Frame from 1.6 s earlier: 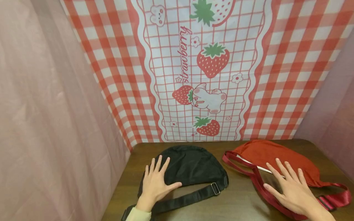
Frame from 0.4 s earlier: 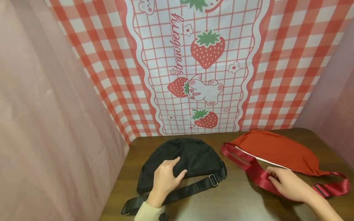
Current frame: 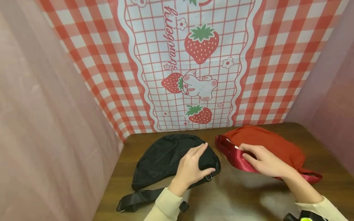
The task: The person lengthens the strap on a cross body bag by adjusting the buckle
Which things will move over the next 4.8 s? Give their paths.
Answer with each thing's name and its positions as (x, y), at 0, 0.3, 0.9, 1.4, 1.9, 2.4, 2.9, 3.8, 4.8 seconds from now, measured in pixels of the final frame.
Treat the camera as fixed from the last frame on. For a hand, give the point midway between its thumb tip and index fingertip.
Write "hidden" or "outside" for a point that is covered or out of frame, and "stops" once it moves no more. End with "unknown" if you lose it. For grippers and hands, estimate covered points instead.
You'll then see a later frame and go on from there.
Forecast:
red crossbody bag: (263, 147) (254, 152) (245, 157) (243, 160) (235, 159) stops
left hand: (214, 155) (233, 157) (203, 158) (195, 158) (235, 158) (235, 157) (237, 155) (240, 157) (240, 156)
right hand: (241, 156) (231, 157) (255, 178) (253, 166) (235, 156) (238, 154) (236, 153) (240, 154) (242, 147)

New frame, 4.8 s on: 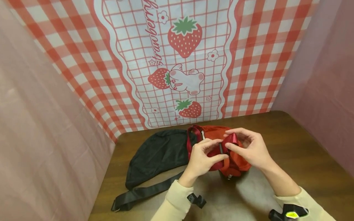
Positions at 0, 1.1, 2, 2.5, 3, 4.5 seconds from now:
left hand: (227, 147) (216, 138) (221, 144) (221, 144) (222, 144) (216, 139)
right hand: (229, 138) (223, 150) (221, 144) (224, 138) (223, 135) (221, 151)

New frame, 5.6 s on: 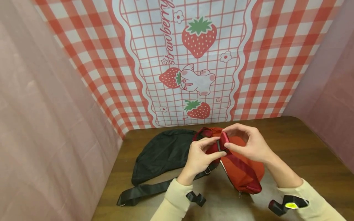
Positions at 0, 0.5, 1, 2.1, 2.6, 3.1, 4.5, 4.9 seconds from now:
left hand: (226, 145) (226, 144) (223, 140) (220, 140) (220, 140) (219, 139) (225, 145) (228, 142)
right hand: (226, 139) (225, 138) (226, 145) (222, 149) (222, 151) (224, 151) (225, 145) (229, 141)

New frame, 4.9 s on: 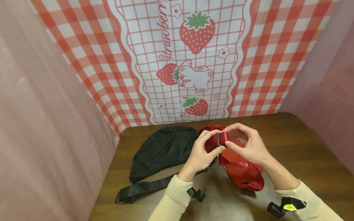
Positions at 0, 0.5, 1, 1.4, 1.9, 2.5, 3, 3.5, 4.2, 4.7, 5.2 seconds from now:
left hand: (226, 139) (229, 139) (234, 144) (231, 138) (232, 141) (231, 143) (232, 140) (232, 141) (223, 132) (226, 134) (227, 136)
right hand: (228, 138) (229, 140) (232, 135) (233, 137) (233, 141) (234, 139) (237, 133) (233, 134) (227, 145) (226, 143) (225, 143)

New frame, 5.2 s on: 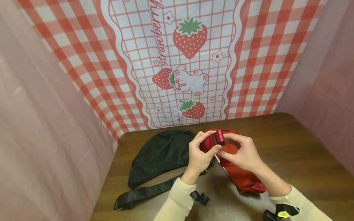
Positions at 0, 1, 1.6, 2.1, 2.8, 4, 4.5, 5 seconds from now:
right hand: (221, 145) (225, 143) (230, 137) (231, 132) (223, 147) (221, 148) (221, 148) (226, 141)

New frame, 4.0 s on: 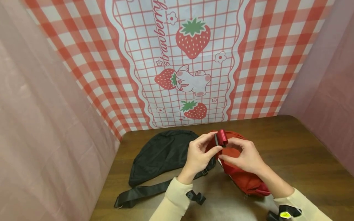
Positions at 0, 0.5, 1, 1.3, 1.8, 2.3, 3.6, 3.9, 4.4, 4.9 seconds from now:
left hand: (223, 139) (223, 139) (223, 142) (224, 143) (223, 143) (222, 141) (218, 135) (217, 133) (213, 133) (216, 135)
right hand: (223, 150) (222, 150) (227, 143) (225, 144) (229, 138) (226, 134) (222, 143) (222, 142) (218, 146) (218, 146)

